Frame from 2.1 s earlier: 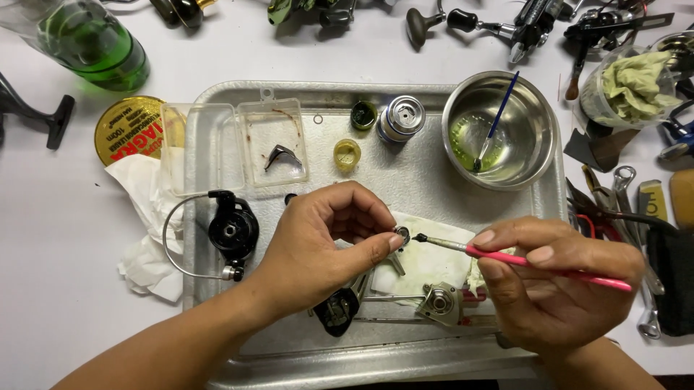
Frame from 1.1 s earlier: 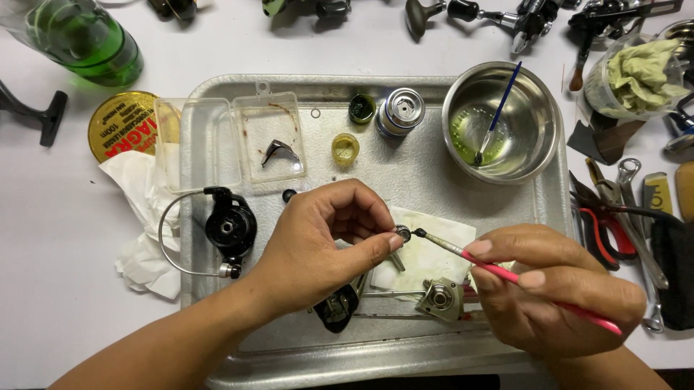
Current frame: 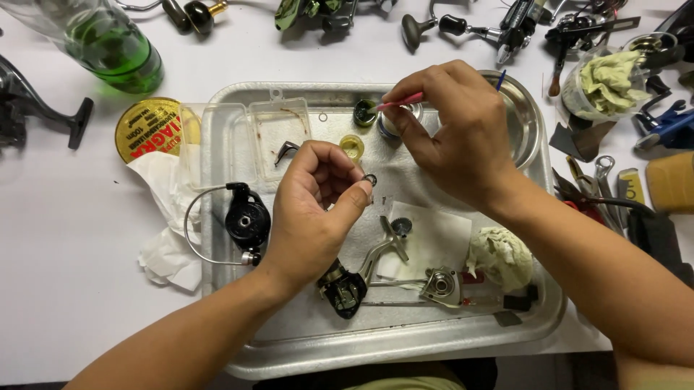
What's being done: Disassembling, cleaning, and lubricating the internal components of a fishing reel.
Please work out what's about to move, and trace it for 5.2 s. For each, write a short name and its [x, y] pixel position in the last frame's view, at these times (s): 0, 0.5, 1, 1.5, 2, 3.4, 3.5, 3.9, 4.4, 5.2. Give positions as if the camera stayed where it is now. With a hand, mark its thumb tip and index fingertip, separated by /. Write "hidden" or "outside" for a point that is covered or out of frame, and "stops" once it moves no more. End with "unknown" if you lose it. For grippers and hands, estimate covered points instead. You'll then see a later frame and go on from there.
pink-handled paintbrush: [414, 99] [409, 100] [404, 104] [438, 88] [544, 193] [497, 242] [501, 245] [491, 244] [493, 248] [504, 254]
small ball bearing: [370, 181] [370, 181] [372, 184] [380, 186] [401, 201] [407, 213] stops
left hand: [369, 186]/[351, 172] [369, 187]/[351, 172] [371, 190]/[351, 175] [379, 192]/[359, 179] [397, 206]/[377, 193] [407, 218]/[384, 203] [407, 219]/[383, 204] [409, 223]/[385, 205] [409, 223]/[384, 206] [409, 221]/[397, 199]
right hand: [391, 104]/[395, 100] [387, 101]/[387, 100] [386, 105]/[391, 104] [414, 86]/[418, 86] [540, 195]/[572, 184] [492, 252]/[504, 245] [494, 252]/[507, 247] [486, 253]/[502, 247] [482, 254]/[499, 247] [495, 260]/[510, 254]

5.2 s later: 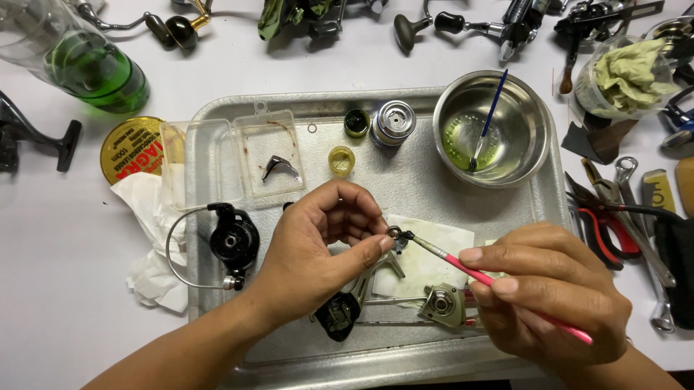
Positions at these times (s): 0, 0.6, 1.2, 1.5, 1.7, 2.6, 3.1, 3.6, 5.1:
pink-handled paintbrush: [492, 284] [510, 270] [519, 261] [531, 260] [534, 257] [397, 127] [395, 115] [548, 233] [487, 266]
left hand: [391, 243]/[377, 220] [388, 242]/[402, 207] [394, 250]/[401, 219] [399, 257]/[405, 231] [403, 267]/[401, 239] [394, 258]/[386, 233] [391, 249]/[384, 227] [395, 249]/[385, 223] [399, 255]/[390, 235]
right hand: [483, 290]/[498, 285] [505, 274]/[528, 270] [515, 257]/[532, 255] [524, 255]/[549, 256] [529, 253]/[554, 252] [373, 125]/[376, 120] [372, 114]/[376, 110] [534, 227]/[568, 225] [483, 285]/[495, 273]

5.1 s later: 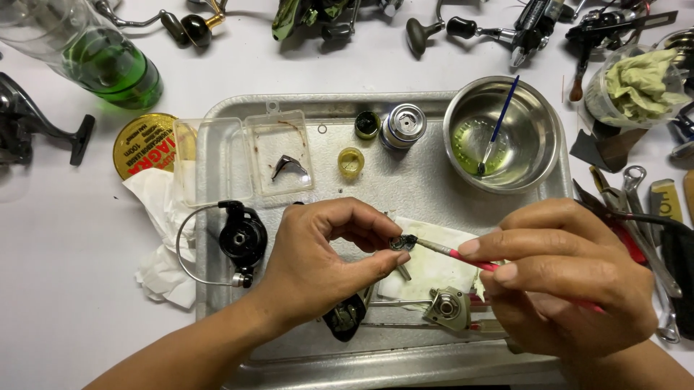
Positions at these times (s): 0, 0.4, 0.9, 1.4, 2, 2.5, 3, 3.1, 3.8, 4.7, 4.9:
pink-handled paintbrush: [497, 270] [502, 283] [474, 184] [408, 149] [422, 136] [422, 112] [574, 254] [553, 272] [517, 280] [512, 298] [508, 296]
small ball bearing: [398, 243] [399, 245] [390, 232] [386, 236] [386, 234] [388, 234] [395, 240] [397, 244] [399, 250] stops
left hand: [408, 257]/[400, 236] [409, 258]/[401, 239] [403, 248]/[392, 228] [397, 249]/[387, 232] [397, 247]/[387, 232] [399, 247]/[389, 230] [407, 256]/[398, 234] [409, 260]/[400, 238] [410, 264]/[404, 243] stops
right hand: [492, 289]/[505, 278] [495, 300]/[504, 284] [473, 190]/[472, 189] [385, 144]/[385, 136] [399, 131]/[396, 127] [418, 106]/[421, 102] [574, 248]/[592, 246] [560, 270]/[576, 270] [529, 291]/[528, 281] [511, 308]/[519, 301] [508, 306]/[515, 297]

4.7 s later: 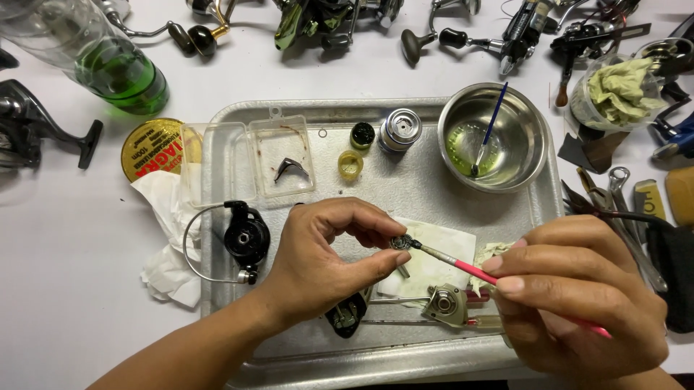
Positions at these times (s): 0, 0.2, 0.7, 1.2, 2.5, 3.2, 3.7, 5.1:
pink-handled paintbrush: [505, 285] [502, 283] [508, 287] [513, 283] [401, 65] [301, 100] [315, 117] [315, 117]
small ball bearing: [399, 243] [400, 243] [401, 244] [402, 244] [404, 265] [397, 266] [385, 233] [384, 226]
left hand: [408, 256]/[403, 236] [410, 256]/[404, 237] [412, 257]/[406, 237] [412, 258]/[407, 238] [407, 275]/[408, 259] [402, 275]/[404, 260] [393, 246]/[388, 227] [395, 235]/[387, 220]
right hand: [504, 291]/[512, 284] [502, 290]/[508, 281] [512, 300]/[514, 284] [517, 301]/[515, 280] [391, 68]/[374, 26] [296, 107]/[274, 84] [324, 63]/[295, 48] [407, 250]/[403, 246]

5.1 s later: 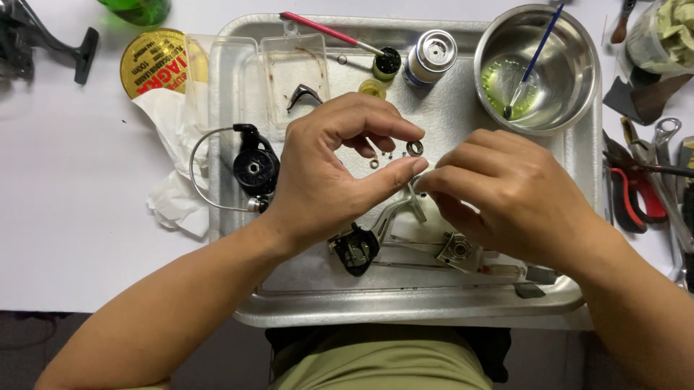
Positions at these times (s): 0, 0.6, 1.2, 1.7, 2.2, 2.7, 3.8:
small ball bearing: [414, 148] [417, 145] [419, 146] [423, 151] [399, 123] hidden [446, 177]
reel side cover plate: [460, 252] [460, 252] [458, 252] [456, 254] [464, 207] [453, 180] [442, 190]
left hand: [425, 160]/[419, 140] [427, 157]/[420, 138] [427, 161]/[421, 139] [430, 164]/[426, 143] [413, 138]/[401, 116] [449, 185]/[445, 171] [458, 181]/[460, 149]
right hand: [432, 185]/[428, 181] [461, 159]/[453, 161] [473, 283]/[464, 239] [476, 275]/[463, 246] [473, 235]/[455, 188] [481, 180]/[437, 150] [470, 185]/[430, 161]

